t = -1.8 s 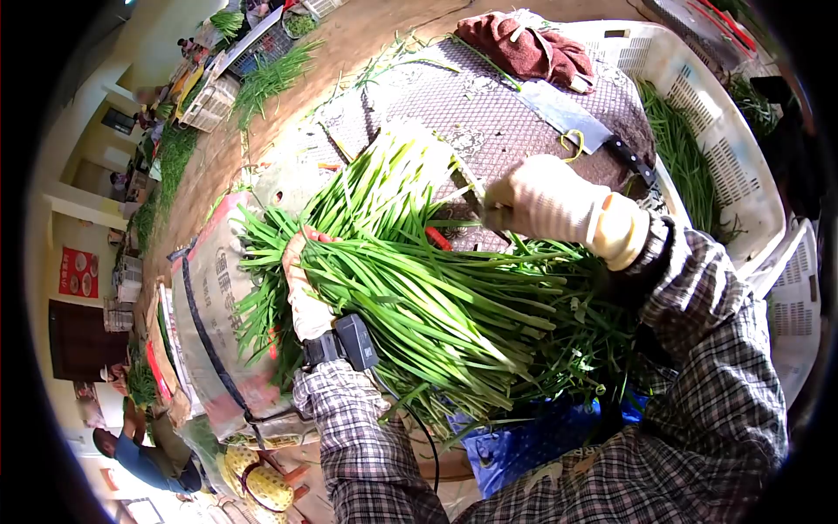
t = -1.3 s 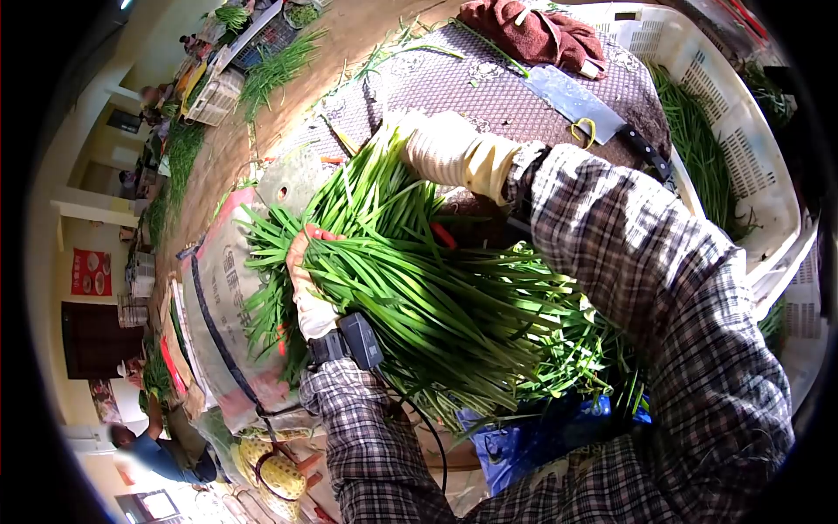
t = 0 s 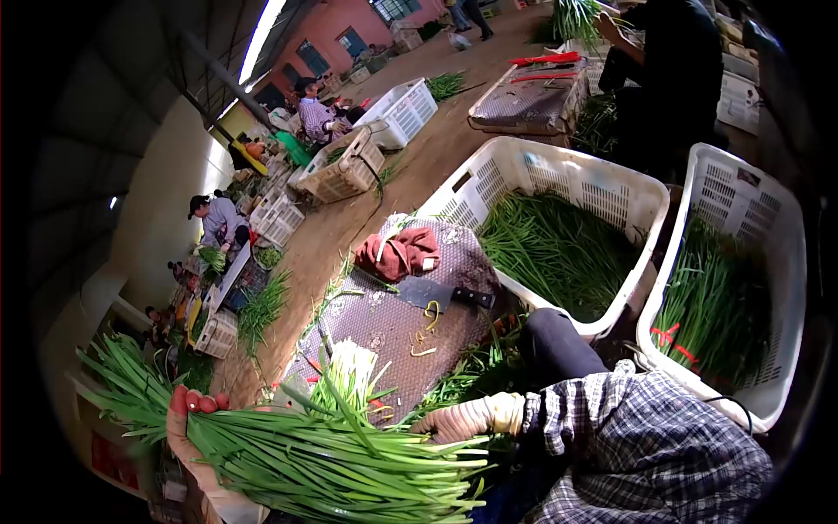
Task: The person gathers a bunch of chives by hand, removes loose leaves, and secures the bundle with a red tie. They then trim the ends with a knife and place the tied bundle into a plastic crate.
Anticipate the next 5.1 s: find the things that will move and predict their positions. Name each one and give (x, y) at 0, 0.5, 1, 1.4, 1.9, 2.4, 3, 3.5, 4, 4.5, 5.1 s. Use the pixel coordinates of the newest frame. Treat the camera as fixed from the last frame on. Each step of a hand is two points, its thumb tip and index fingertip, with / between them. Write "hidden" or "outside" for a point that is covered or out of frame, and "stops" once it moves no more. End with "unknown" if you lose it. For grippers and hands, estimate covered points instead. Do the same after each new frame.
large bunch of green chives: (288, 452) (256, 431) (291, 395) (259, 398) (261, 385) (275, 358) (288, 366) (277, 347) (263, 342) (271, 342) (273, 373)
left hand: (173, 394)/(183, 393) (131, 391)/(141, 396) (156, 353)/(162, 348) (161, 332)/(164, 333) (159, 324)/(161, 325) (167, 292)/(169, 294) (183, 292)/(183, 294) (184, 300)/(174, 288) (162, 300)/(160, 287) (162, 307)/(149, 284) (166, 360)/(151, 333)
right hand: (426, 452)/(414, 444) (527, 439)/(491, 413) (432, 371)/(397, 397) (442, 398)/(438, 407) (372, 440)/(371, 416) (360, 380)/(349, 378) (469, 415)/(478, 410) (388, 403)/(399, 411) (431, 467)/(399, 448) (462, 459)/(455, 437) (492, 437)/(482, 428)

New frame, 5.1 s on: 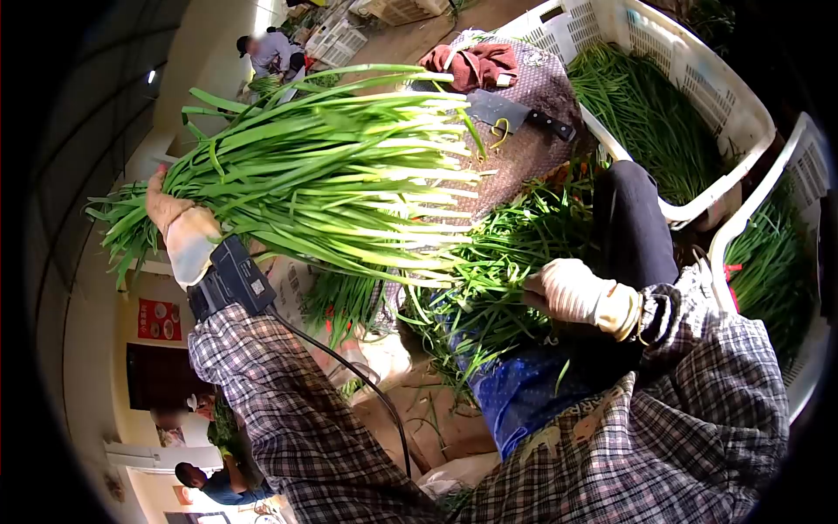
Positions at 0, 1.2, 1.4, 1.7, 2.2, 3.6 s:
large bunch of green chives: (301, 177) (307, 255) (305, 256) (301, 261) (305, 240) (328, 266)
left hand: (180, 177)/(167, 154) (172, 219)/(182, 212) (173, 217)/(181, 211) (166, 229)/(177, 225) (170, 208)/(170, 198) (200, 230)/(217, 232)
right hand: (533, 293)/(526, 278) (514, 213)/(514, 213) (545, 234)/(549, 242) (559, 242)/(548, 256) (424, 246)/(426, 182) (446, 294)/(457, 312)

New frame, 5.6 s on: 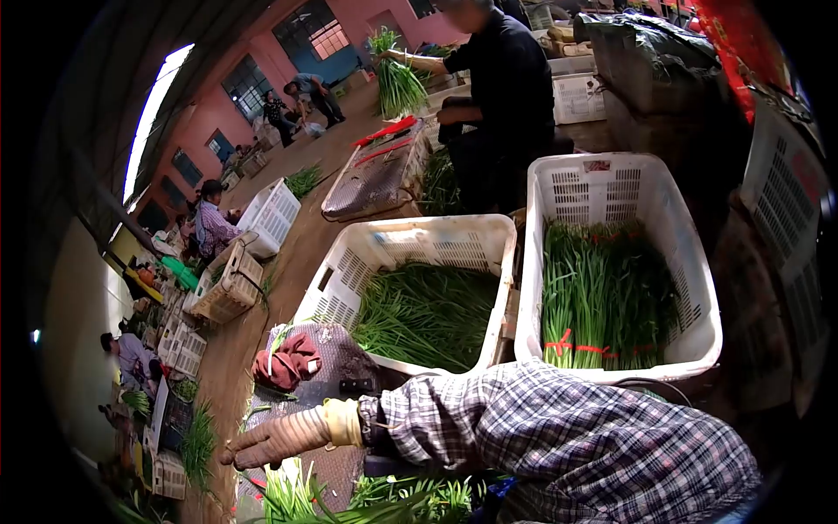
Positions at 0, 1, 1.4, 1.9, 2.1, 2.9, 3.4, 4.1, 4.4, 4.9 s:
large bunch of green chives: hidden (192, 489) (240, 487) (350, 517) (368, 508) (360, 493) (355, 508) outside outside outside

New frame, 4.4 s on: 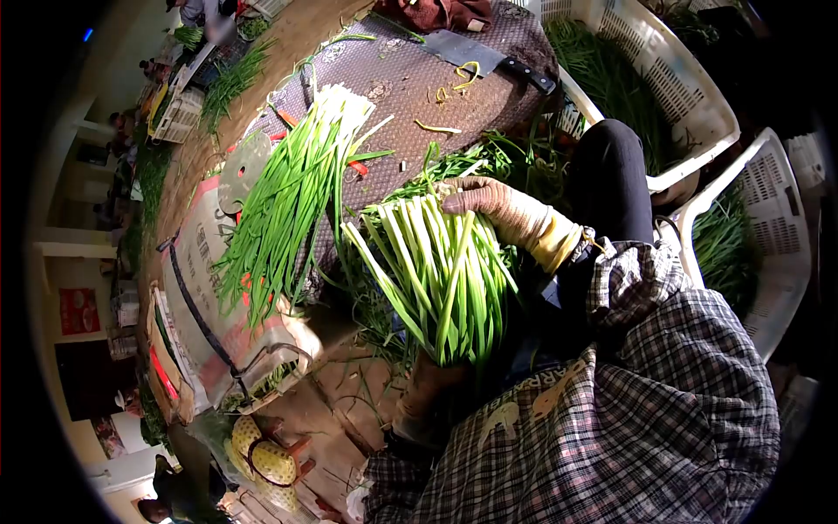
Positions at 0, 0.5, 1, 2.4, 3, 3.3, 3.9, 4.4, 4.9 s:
large bunch of green chives: (443, 282) (442, 279) (442, 269) (406, 290) (445, 267) (463, 277) (489, 263) (482, 258) (452, 260)
left hand: (469, 363)/(459, 324) (469, 360)/(459, 327) (453, 352)/(444, 318) (448, 374)/(437, 338) (480, 360)/(464, 308) (448, 376)/(438, 284) (506, 269)/(464, 209) (488, 265)/(460, 215) (475, 264)/(454, 205)
right hand: (444, 198)/(426, 197) (488, 105)/(490, 96) (476, 131)/(481, 118) (519, 318)/(505, 262) (493, 216)/(429, 192) (518, 221)/(452, 203) (489, 236)/(450, 188) (474, 230)/(448, 196) (438, 240)/(431, 198)

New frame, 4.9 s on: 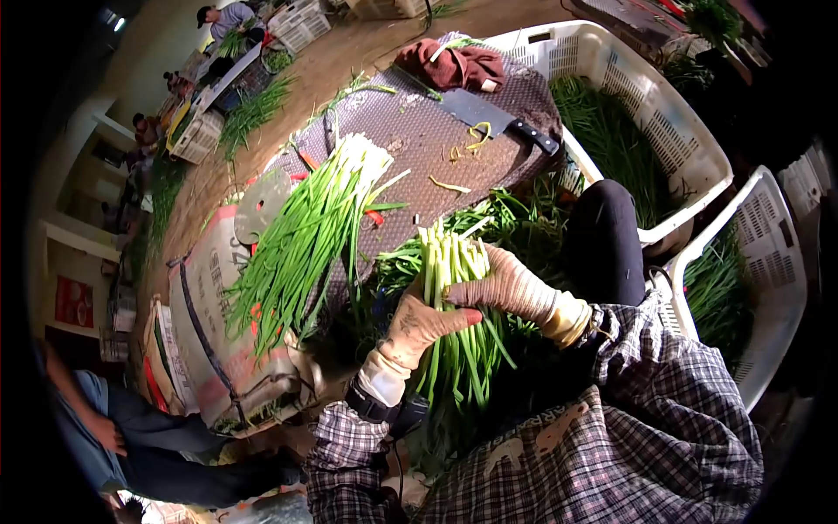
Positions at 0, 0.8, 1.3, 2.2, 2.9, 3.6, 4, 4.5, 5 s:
large bunch of green chives: (458, 312) (443, 320) (457, 321) (496, 337) (545, 209) (392, 87) (410, 99) stops
left hand: (478, 317)/(462, 261) (445, 314)/(425, 264) (454, 310)/(425, 269) (137, 319)/(138, 306) (364, 193)/(320, 144) (332, 210)/(310, 165) (343, 218)/(311, 162) (351, 221)/(313, 166) (349, 224)/(311, 164)
right hand: (446, 293)/(441, 253) (435, 299)/(429, 267) (447, 297)/(441, 268) (513, 244)/(504, 225) (542, 93)/(528, 87) (416, 124)/(409, 121) (388, 130)/(358, 112) (365, 177)/(381, 162) (447, 303)/(451, 300)

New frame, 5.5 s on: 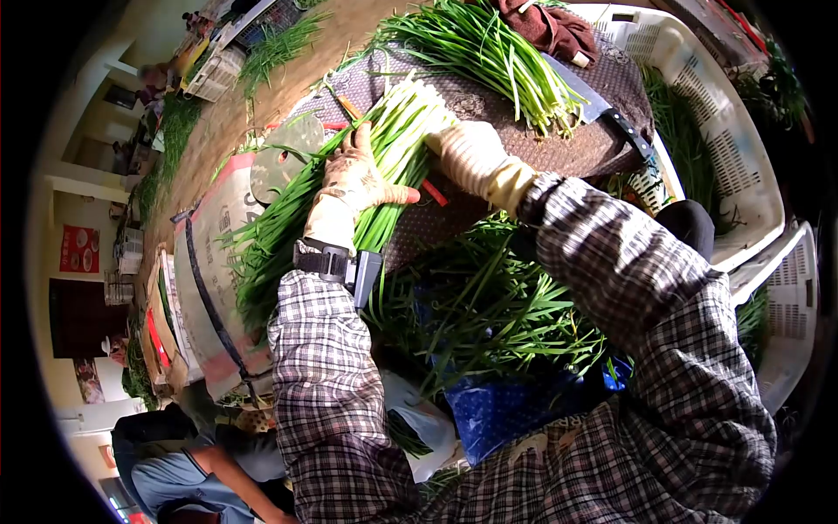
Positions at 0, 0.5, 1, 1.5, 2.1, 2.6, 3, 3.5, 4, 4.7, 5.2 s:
bundle of cleaned chives with white ends: (347, 196) (339, 198) (335, 191) (334, 184) (328, 188) (338, 168) (335, 176) (316, 219) (315, 226) (322, 184) (326, 173)
red tie: (433, 193) (416, 181) (385, 197) (394, 199) (393, 192) (361, 153) (373, 164) (355, 112) (395, 159) (381, 162) (365, 152)
left hand: (410, 197)/(363, 117) (399, 187)/(358, 122) (399, 190)/(367, 124) (419, 181)/(377, 128) (419, 183)/(373, 121) (390, 169)/(360, 112) (395, 175)/(357, 117) (400, 168)/(353, 129) (401, 173)/(345, 130) (384, 167)/(346, 111) (389, 177)/(356, 107)
right hand: (443, 145)/(436, 142) (422, 189)/(422, 179) (393, 194)/(385, 190) (398, 82)/(404, 79) outside (324, 16)/(335, 11) (386, 65)/(393, 60) (139, 122)/(141, 111) (339, 502)/(327, 498) (379, 113)/(386, 111) (383, 115)/(392, 105)

